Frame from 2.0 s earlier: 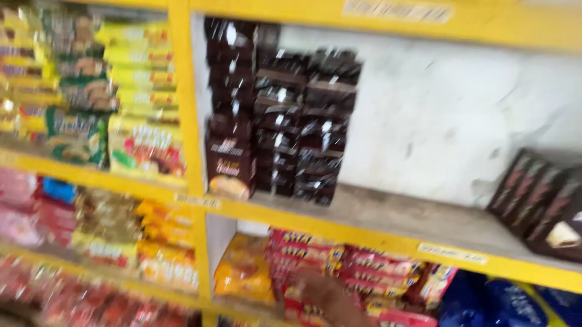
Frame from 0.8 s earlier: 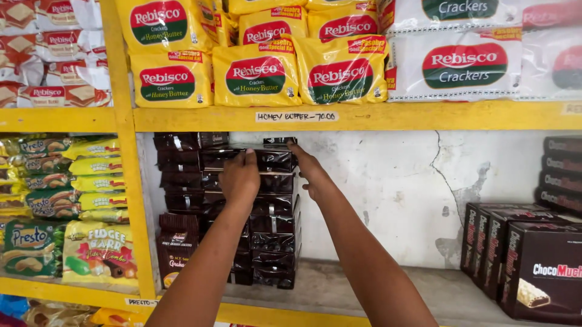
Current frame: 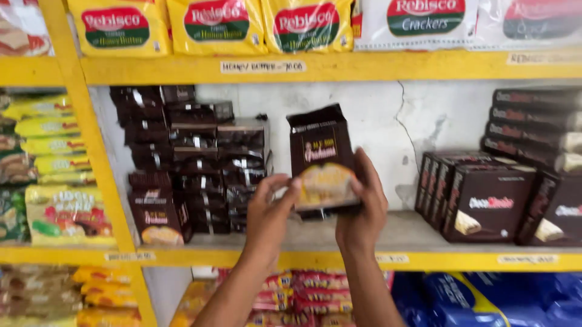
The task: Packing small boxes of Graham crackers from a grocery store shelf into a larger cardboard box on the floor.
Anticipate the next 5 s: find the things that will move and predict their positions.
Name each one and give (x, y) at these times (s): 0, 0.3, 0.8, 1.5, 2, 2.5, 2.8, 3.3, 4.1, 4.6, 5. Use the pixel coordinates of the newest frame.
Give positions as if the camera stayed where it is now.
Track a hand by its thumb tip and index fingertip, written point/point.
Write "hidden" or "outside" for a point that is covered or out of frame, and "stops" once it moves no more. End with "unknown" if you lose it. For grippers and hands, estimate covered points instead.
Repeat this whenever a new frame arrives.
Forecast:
dark brown Grahams cracker pack: (321, 162) (288, 289) outside outside outside outside outside outside stops
dark brown Grahams cracker pack: (243, 136) (243, 136) (243, 136) (243, 136) (243, 136) (243, 136) (243, 136) (243, 136) (243, 136) (243, 136) (256, 123)
left hand: (290, 181)/(288, 181) (254, 325)/(261, 300) outside outside outside outside outside outside (193, 188)/(198, 185) (214, 114)/(215, 120) (234, 103)/(232, 109)
right hand: (356, 181)/(351, 153) outside/(321, 280) outside outside outside outside outside outside (288, 156)/(277, 156) (282, 114)/(281, 119) (280, 113)/(271, 123)

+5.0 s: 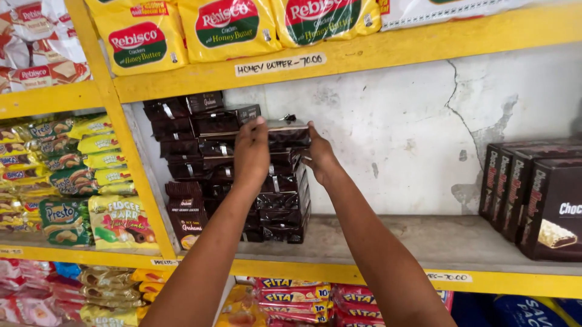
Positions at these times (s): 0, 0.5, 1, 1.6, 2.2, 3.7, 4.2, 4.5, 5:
dark brown Grahams cracker pack: (286, 134) (305, 137) (292, 253) outside outside outside outside outside hidden
left hand: (259, 122)/(259, 126) (276, 142)/(276, 141) (248, 272)/(248, 257) outside outside outside outside outside outside
right hand: (308, 125)/(300, 133) (333, 133)/(312, 137) (316, 276)/(307, 238) outside outside outside outside outside (226, 310)/(220, 314)

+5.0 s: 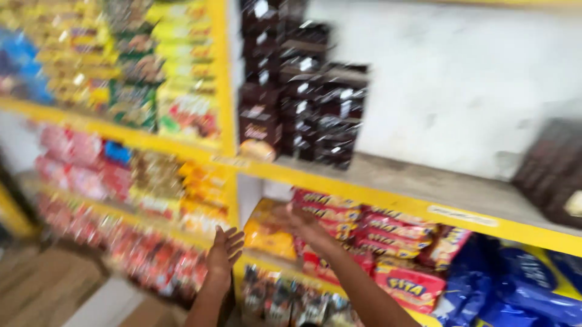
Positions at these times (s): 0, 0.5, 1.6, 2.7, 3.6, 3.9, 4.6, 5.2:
dark brown Grahams cracker pack: (346, 80) (346, 80) (367, 87) (303, 228) outside outside outside outside
left hand: (217, 232)/(234, 232) (326, 92)/(321, 93) (373, 76)/(357, 78) (294, 236)/(282, 220) outside outside outside outside
right hand: (287, 210)/(274, 215) (409, 87)/(390, 88) (411, 82)/(391, 90) (331, 257)/(333, 235) outside outside outside outside

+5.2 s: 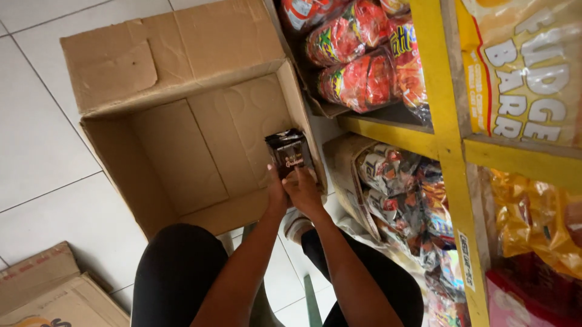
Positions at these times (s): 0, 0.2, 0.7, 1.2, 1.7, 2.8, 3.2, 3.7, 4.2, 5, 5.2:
dark brown Grahams cracker pack: (291, 156) (291, 157) (285, 168) stops
dark brown Grahams cracker pack: hidden hidden hidden hidden hidden hidden hidden hidden (386, 305) (244, 179) (237, 180)
left hand: (268, 167)/(284, 161) (268, 164)/(291, 162) (249, 164)/(273, 156) (277, 159)/(300, 153) unknown
right hand: (283, 181)/(296, 165) (287, 185)/(295, 170) (302, 196)/(307, 182) (449, 291)/(443, 248) unknown

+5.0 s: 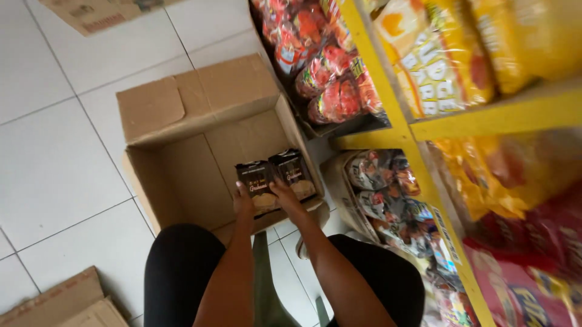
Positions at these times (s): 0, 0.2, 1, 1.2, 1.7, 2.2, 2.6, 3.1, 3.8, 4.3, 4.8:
dark brown Grahams cracker pack: hidden hidden hidden hidden hidden hidden hidden hidden hidden (421, 217) (284, 150)
left hand: (239, 181)/(241, 188) (233, 188)/(237, 192) (235, 193)/(252, 194) (236, 192)/(252, 193) (249, 175)/(249, 179) outside unknown
right hand: (270, 182)/(274, 177) (260, 188)/(265, 183) (254, 194)/(269, 187) (256, 195)/(270, 188) (274, 187)/(276, 187) outside unknown

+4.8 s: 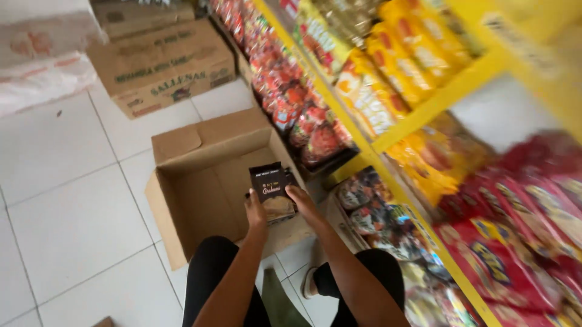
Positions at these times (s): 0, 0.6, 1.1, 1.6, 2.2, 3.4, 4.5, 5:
dark brown Grahams cracker pack: (273, 192) (255, 209) (254, 214) (257, 217) (274, 205) hidden hidden hidden
dark brown Grahams cracker pack: hidden hidden hidden hidden hidden outside outside (438, 176)
left hand: (252, 188)/(254, 194) (238, 207)/(242, 217) (238, 216)/(253, 220) (249, 221)/(258, 227) (295, 194)/(287, 192) outside outside (410, 206)/(404, 161)
right hand: (288, 186)/(282, 187) (262, 208)/(266, 207) (255, 217)/(262, 213) (262, 225)/(264, 219) (330, 195)/(323, 194) outside outside (466, 238)/(483, 206)

